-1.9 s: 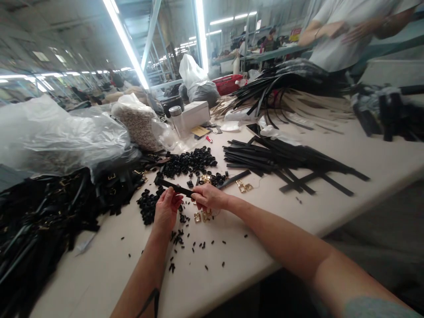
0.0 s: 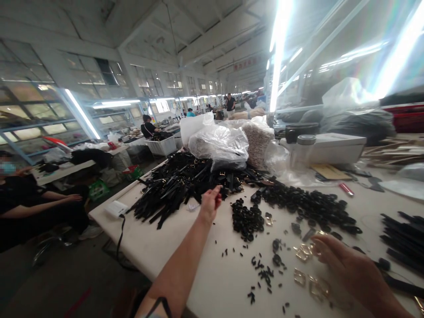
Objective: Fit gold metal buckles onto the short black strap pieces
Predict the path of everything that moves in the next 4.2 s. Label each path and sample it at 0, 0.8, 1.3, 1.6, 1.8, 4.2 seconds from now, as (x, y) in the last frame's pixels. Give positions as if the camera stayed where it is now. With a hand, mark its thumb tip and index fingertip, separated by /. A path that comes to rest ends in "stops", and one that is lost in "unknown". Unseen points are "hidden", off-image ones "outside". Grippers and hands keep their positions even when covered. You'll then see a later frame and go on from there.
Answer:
short black strap piece: (401, 285) (401, 285) (401, 285) (401, 285) (401, 285) (304, 241)
left hand: (219, 185)/(220, 190) (180, 174)/(177, 172) unknown
right hand: (316, 243)/(313, 241) (319, 247)/(318, 241) (312, 243)/(309, 246) (310, 243)/(307, 245) (317, 240)/(312, 239) (325, 249)/(321, 243)

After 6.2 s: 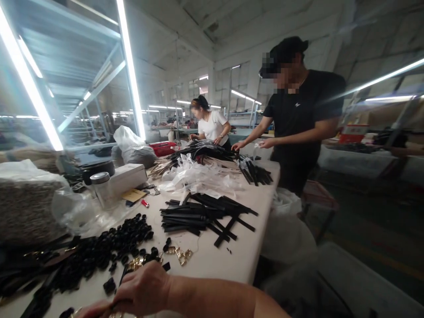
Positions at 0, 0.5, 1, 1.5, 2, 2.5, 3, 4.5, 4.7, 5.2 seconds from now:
short black strap piece: (114, 307) (112, 299) (107, 306) (111, 302) (141, 261) (147, 254) (145, 256) stops
right hand: outside/(115, 302) (112, 306)/(121, 290) outside/(109, 303) (109, 306)/(110, 303) (137, 259)/(137, 260) (139, 259)/(138, 261) (138, 259)/(137, 261) (139, 257)/(138, 257) (139, 258)/(138, 259) (138, 259)/(138, 261)

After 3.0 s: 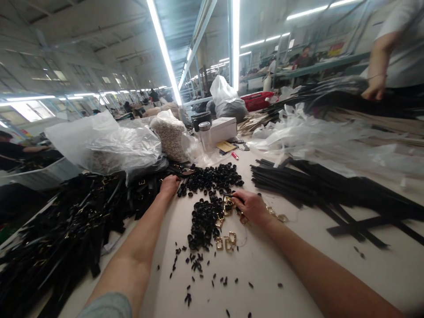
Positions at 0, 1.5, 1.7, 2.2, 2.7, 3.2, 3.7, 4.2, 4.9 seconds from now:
short black strap piece: (237, 199) (237, 201) (237, 199) (235, 198) (235, 197) (224, 215) (221, 218) (214, 228) (216, 219)
left hand: (179, 182)/(181, 181) (20, 246)/(21, 242) (62, 229)/(61, 226) (197, 193)/(198, 193) (203, 191)/(203, 193) (205, 221)/(202, 220) (207, 217)/(203, 213) (203, 226)/(205, 223) (215, 224)/(209, 219)
right hand: (232, 199)/(231, 199) (233, 197)/(232, 197) (233, 198)/(232, 198) (233, 198)/(232, 200) (231, 200)/(230, 202) (220, 215)/(220, 215) (217, 219)/(218, 218) (215, 231)/(213, 228) (214, 225)/(211, 211)

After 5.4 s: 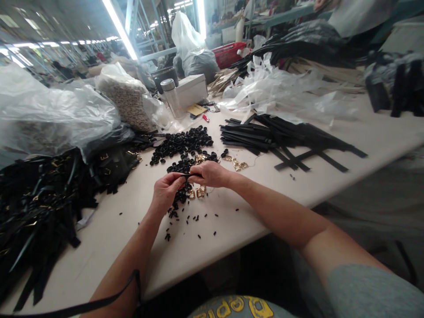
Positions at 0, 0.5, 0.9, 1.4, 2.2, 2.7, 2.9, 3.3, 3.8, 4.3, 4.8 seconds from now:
short black strap piece: (189, 176) (192, 177) (190, 176) (198, 169) (193, 171) (193, 171) (192, 171) (191, 176) (184, 178) (183, 180) (184, 176)
gold metal buckle: hidden hidden (192, 195) (192, 192) (187, 179) (185, 176) (185, 180) (187, 184) (178, 175) (176, 177) (183, 175)
left hand: (186, 178)/(184, 177) (188, 177)/(186, 177) (185, 176)/(183, 176) (193, 194)/(195, 193) (187, 178)/(185, 180) (184, 178)/(182, 175) (181, 180)/(184, 174) (190, 186)/(189, 183) (177, 175)/(175, 173) (174, 175)/(175, 175) (177, 174)/(180, 171)
right hand: (189, 179)/(194, 179) (193, 179)/(201, 186) (194, 180)/(194, 185) (194, 168)/(198, 174) (188, 178)/(190, 180) (189, 178)/(189, 178) (187, 179)/(190, 181) (188, 184)/(190, 185) (186, 185)/(188, 191) (187, 185)/(188, 191) (185, 180)/(191, 187)

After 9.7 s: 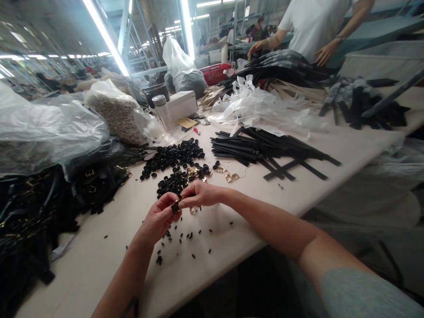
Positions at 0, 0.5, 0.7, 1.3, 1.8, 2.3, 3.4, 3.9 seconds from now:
short black strap piece: (178, 205) (176, 200) (178, 185) (173, 169) (178, 158) (174, 162) (162, 177) (160, 184)
gold metal buckle: (177, 207) (176, 198) (174, 192) (176, 188) (187, 175) (186, 176) (175, 191) (177, 192)
left hand: (176, 206)/(176, 202) (177, 198)/(176, 199) (174, 195)/(173, 193) (182, 195)/(182, 195) (149, 193)/(148, 192) (166, 226)/(166, 226) (167, 193)/(166, 195) (174, 199)/(169, 193)
right hand: (179, 208)/(189, 208) (179, 193)/(186, 188) (176, 202)/(181, 197) (175, 189)/(173, 194) (184, 175)/(187, 179) (183, 179)/(187, 182) (176, 194)/(179, 197) (178, 198)/(181, 201)

